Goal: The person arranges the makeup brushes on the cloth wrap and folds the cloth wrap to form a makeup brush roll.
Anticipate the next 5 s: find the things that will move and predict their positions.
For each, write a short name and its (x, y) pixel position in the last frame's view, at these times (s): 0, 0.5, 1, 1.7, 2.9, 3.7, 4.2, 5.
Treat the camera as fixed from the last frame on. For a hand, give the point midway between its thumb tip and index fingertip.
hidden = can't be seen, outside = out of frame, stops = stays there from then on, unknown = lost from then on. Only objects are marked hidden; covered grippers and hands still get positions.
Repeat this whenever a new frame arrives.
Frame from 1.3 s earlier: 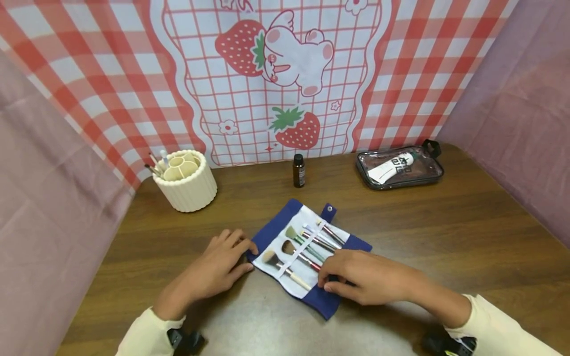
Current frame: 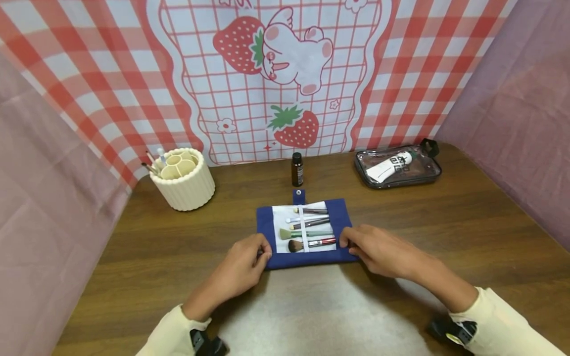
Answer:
left hand: (270, 255) (273, 259) (270, 255) (271, 250) (265, 248) (271, 253) (269, 242) (264, 248)
right hand: (346, 248) (343, 259) (340, 247) (341, 247) (337, 240) (338, 248) (337, 237) (335, 238)

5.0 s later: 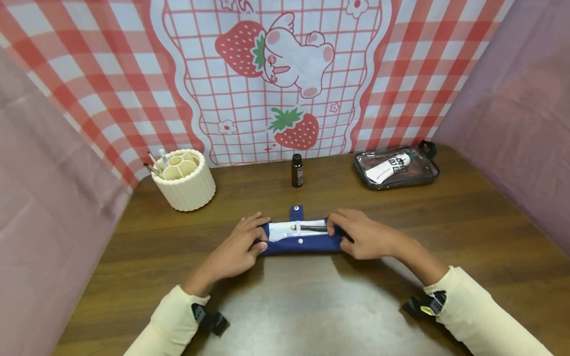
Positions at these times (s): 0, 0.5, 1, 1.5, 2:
right hand: (336, 237) (325, 229) (311, 227) (302, 239) (306, 249)

